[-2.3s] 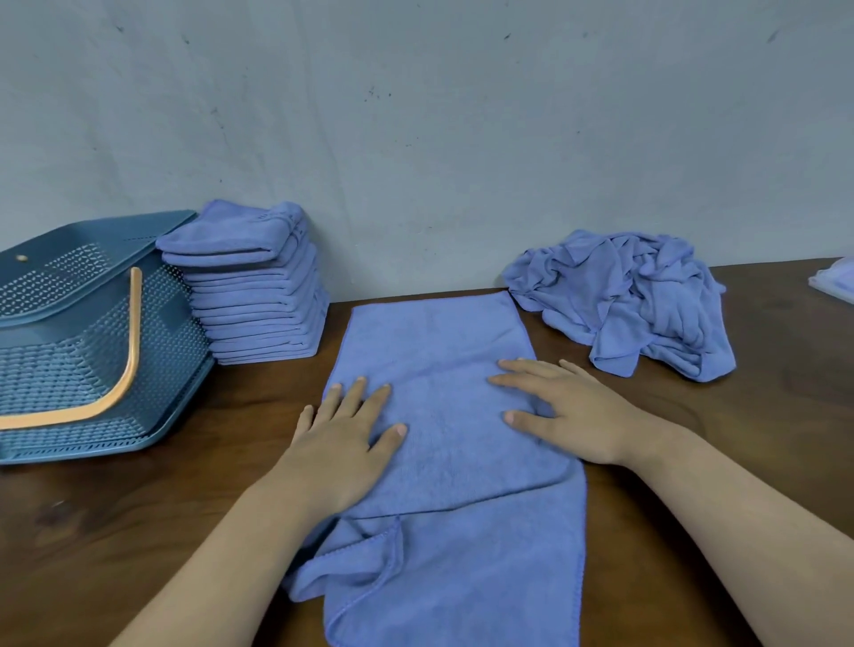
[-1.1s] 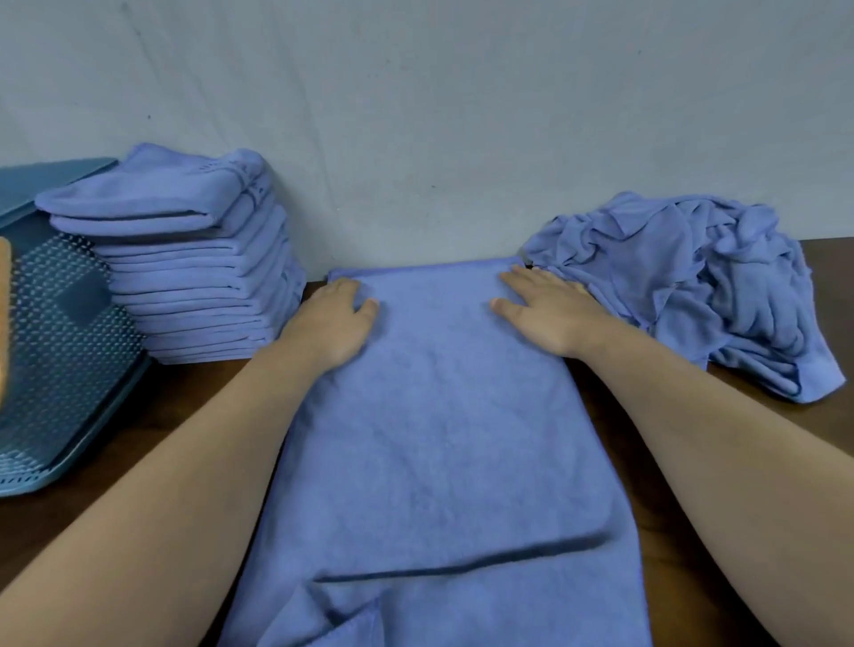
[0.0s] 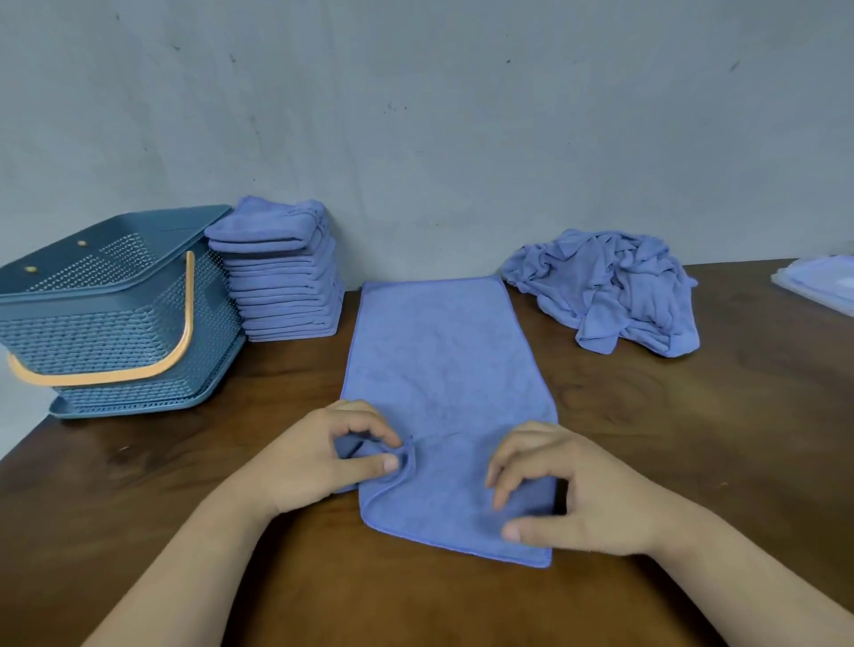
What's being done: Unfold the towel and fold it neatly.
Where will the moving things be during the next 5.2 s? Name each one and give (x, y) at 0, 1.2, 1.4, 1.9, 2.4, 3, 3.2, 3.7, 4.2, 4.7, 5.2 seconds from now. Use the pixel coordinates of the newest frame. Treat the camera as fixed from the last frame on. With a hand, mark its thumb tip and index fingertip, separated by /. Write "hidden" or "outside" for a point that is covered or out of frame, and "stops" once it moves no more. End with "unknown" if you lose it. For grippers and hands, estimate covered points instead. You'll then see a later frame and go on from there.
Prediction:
blue towel: (451, 407) (454, 407) (454, 425) (449, 384) (444, 387) (465, 470) (465, 473) (466, 468) (465, 470) (465, 465) (458, 448)
left hand: (399, 461)/(402, 444) (328, 387)/(320, 405) (341, 406)/(331, 414) (333, 311)/(320, 331) (423, 353)/(421, 334) (448, 460)/(439, 401) (444, 408)/(442, 381) (379, 372)/(366, 343) (363, 389)/(373, 387) (349, 387)/(334, 390) (369, 362)/(375, 351)
right hand: (500, 531)/(502, 511) (593, 378)/(577, 385) (581, 384)/(567, 388) (547, 286)/(534, 284) (459, 347)/(450, 325) (484, 461)/(469, 403) (474, 421)/(457, 380) (512, 370)/(506, 339) (543, 377)/(535, 376) (551, 383)/(564, 380) (521, 354)/(513, 347)

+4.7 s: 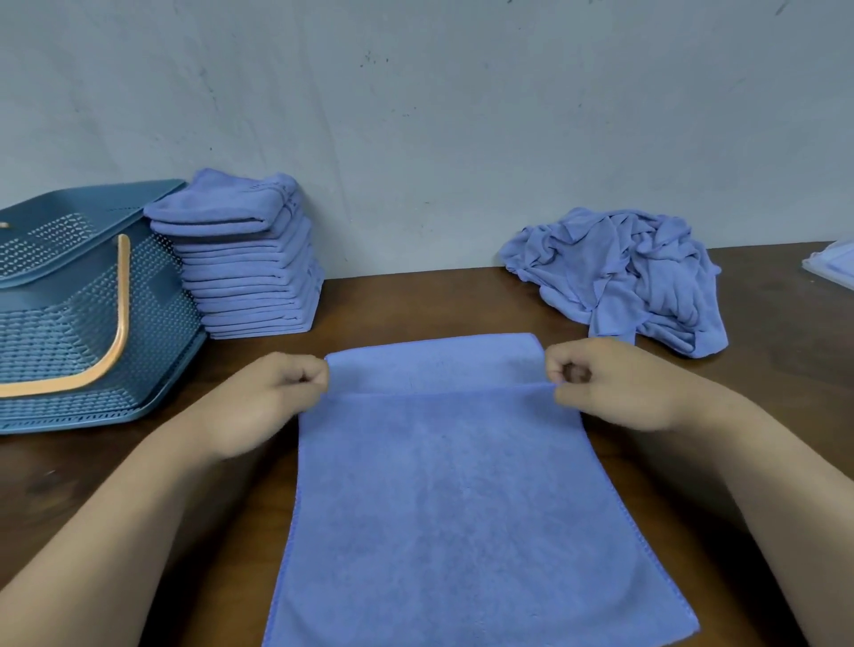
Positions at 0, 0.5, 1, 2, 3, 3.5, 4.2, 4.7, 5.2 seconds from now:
blue towel: (456, 491) (449, 466) (447, 462) (444, 452) (448, 445) stops
left hand: (317, 400)/(299, 404) (344, 367)/(352, 353) (337, 380)/(347, 360) (341, 373)/(338, 341) (360, 369)/(347, 340) (379, 386)/(371, 345) (414, 406)/(403, 356) (415, 403)/(402, 352) (410, 403)/(407, 373)
right hand: (559, 392)/(574, 390) (523, 355)/(513, 347) (530, 353)/(511, 333) (525, 346)/(521, 320) (495, 383)/(479, 346) (449, 380)/(468, 329) (455, 439)/(479, 365) (446, 372)/(448, 332) (476, 396)/(473, 363)

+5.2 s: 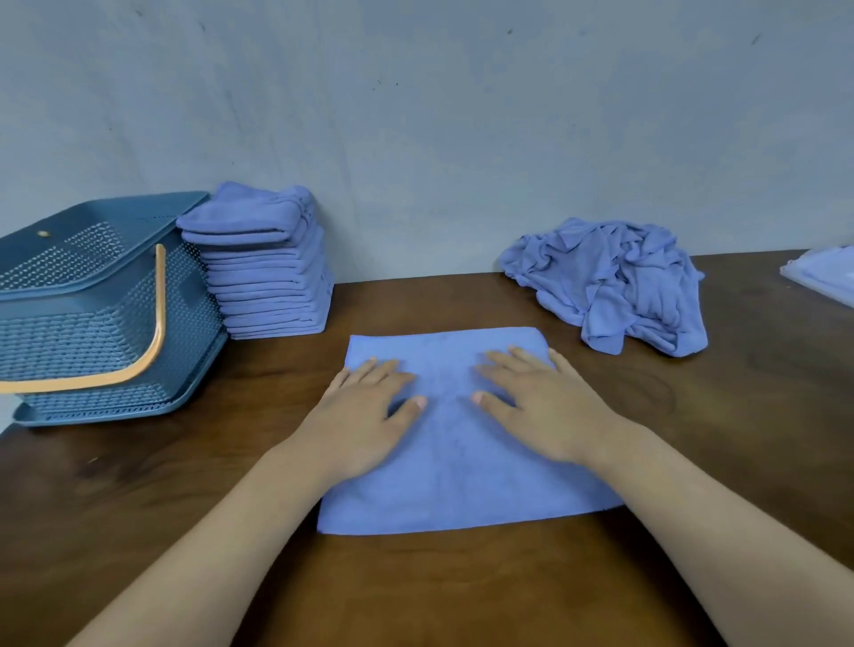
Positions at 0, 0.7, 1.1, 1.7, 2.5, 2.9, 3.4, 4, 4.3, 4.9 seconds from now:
blue towel: (456, 430) (456, 430) (466, 433) (468, 433) (488, 449) (487, 379) (466, 371) stops
left hand: (419, 396)/(415, 370) (430, 521)/(468, 504) (489, 541)/(475, 529) (509, 509)/(496, 485) (349, 505)/(350, 481) (341, 351)/(352, 358) (363, 366)/(371, 351) (378, 349)/(382, 330) (443, 399)/(433, 353) (418, 378)/(399, 344)
right hand: (478, 390)/(475, 361) (540, 518)/(501, 516) (552, 537)/(518, 551) (537, 509)/(524, 498) (620, 471)/(600, 458) (583, 337)/(567, 336) (544, 348)/(532, 346) (515, 343)/(506, 314) (465, 394)/(465, 347) (495, 389)/(495, 342)

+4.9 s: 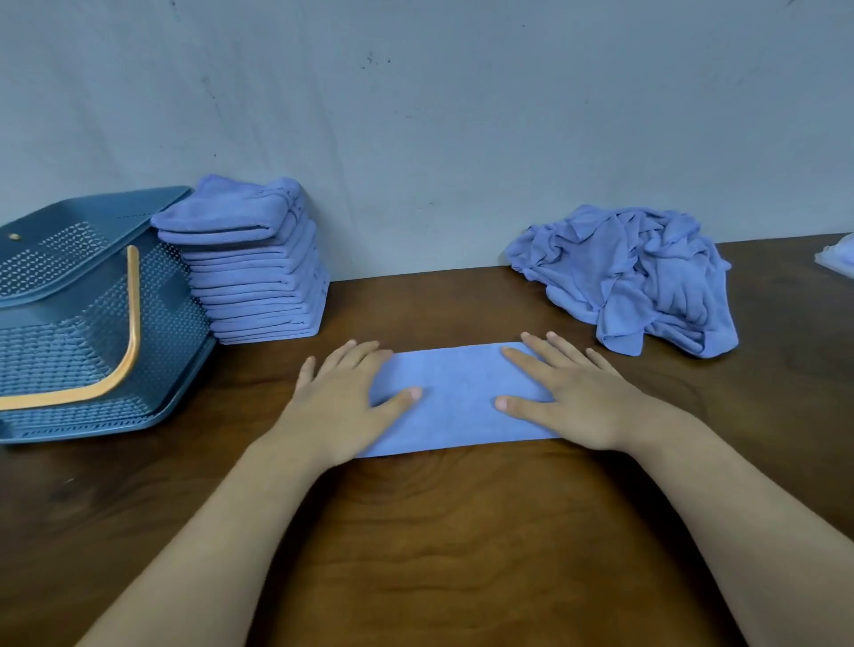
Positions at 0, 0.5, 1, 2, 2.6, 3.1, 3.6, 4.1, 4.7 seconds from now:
blue towel: (454, 398) (454, 398) (493, 401) (496, 428) (345, 448) (221, 468) (245, 460) (254, 453) (328, 438)
left hand: (417, 387)/(397, 348) (515, 414)/(493, 350) (522, 442)/(500, 363) (421, 435)/(411, 370) (401, 412)/(383, 358) (351, 391)/(362, 371) (353, 392)/(363, 374) (357, 373)/(371, 377) (385, 388)/(355, 412)
right hand: (502, 399)/(502, 344) (527, 361)/(522, 337) (540, 355)/(555, 342) (586, 392)/(580, 340) (553, 356)/(542, 303) (387, 400)/(388, 337) (377, 415)/(376, 350) (394, 421)/(386, 377) (376, 449)/(375, 377)

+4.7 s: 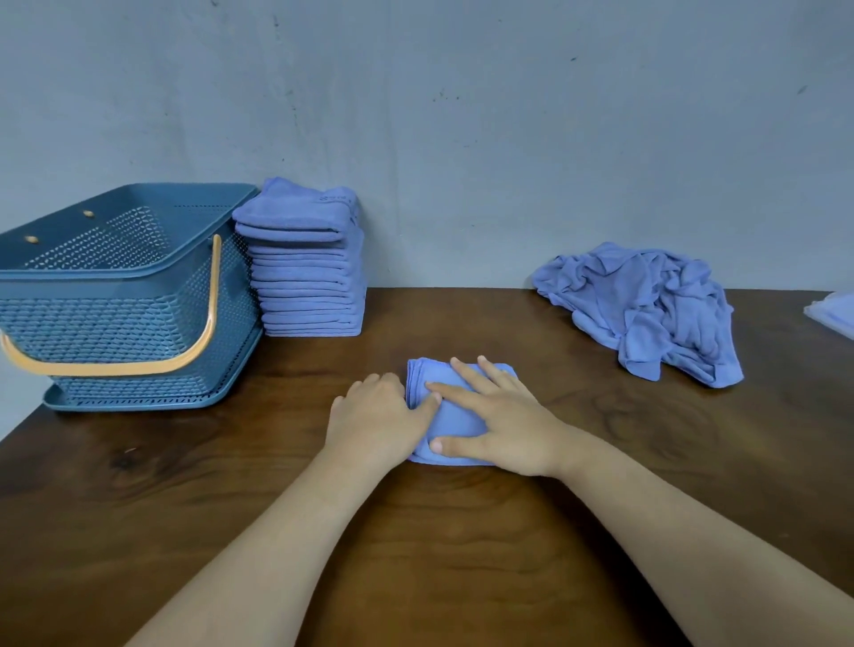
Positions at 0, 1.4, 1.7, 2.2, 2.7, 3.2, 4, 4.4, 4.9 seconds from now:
blue towel: (459, 414) (459, 386) (452, 381) (425, 344) (281, 119) (291, 184) (298, 188) stops
left hand: (434, 389)/(403, 410) (391, 339)/(416, 355) (380, 328)/(408, 347) (368, 310)/(386, 319) (219, 275)/(179, 235) (293, 300)/(273, 266) (421, 363)/(420, 330) (445, 387)/(445, 361) (480, 379)/(473, 344)
right hand: (434, 442)/(428, 378) (500, 348)/(512, 306) (488, 363)/(477, 327) (449, 329)/(454, 273) (300, 139)/(325, 61) (322, 194)/(321, 186) (509, 351)/(502, 335) (635, 341)/(637, 313) (622, 277)/(646, 244)

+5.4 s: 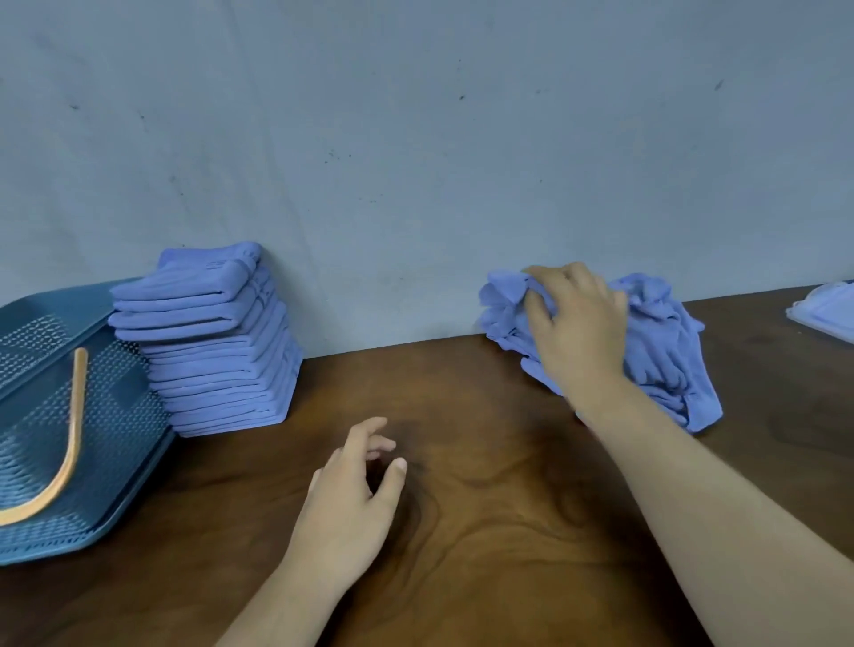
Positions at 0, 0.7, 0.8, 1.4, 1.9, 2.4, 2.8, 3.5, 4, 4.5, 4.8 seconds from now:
blue towel: (527, 300) (491, 448) (470, 485) (467, 562) (476, 605) (505, 589) (499, 578) (493, 545) (501, 553) (439, 567) (439, 559)
left hand: (396, 455)/(386, 417) (397, 462)/(408, 462) (377, 449)/(396, 479) (435, 523)/(362, 561) (389, 462)/(381, 436) (333, 458)/(327, 465) (323, 452)/(283, 438) (297, 414)/(288, 420) (398, 494)/(393, 491) (299, 450)/(302, 431) (375, 489)/(331, 508)
right hand: (540, 291)/(531, 279) (508, 434)/(490, 418) (480, 466)/(454, 468) (545, 429)/(577, 408) (466, 503)/(426, 519) (511, 468)/(478, 473) (449, 422)/(428, 380) (451, 349)/(458, 355) (492, 427)/(496, 416) (497, 421)/(485, 424) (490, 435)/(512, 473)

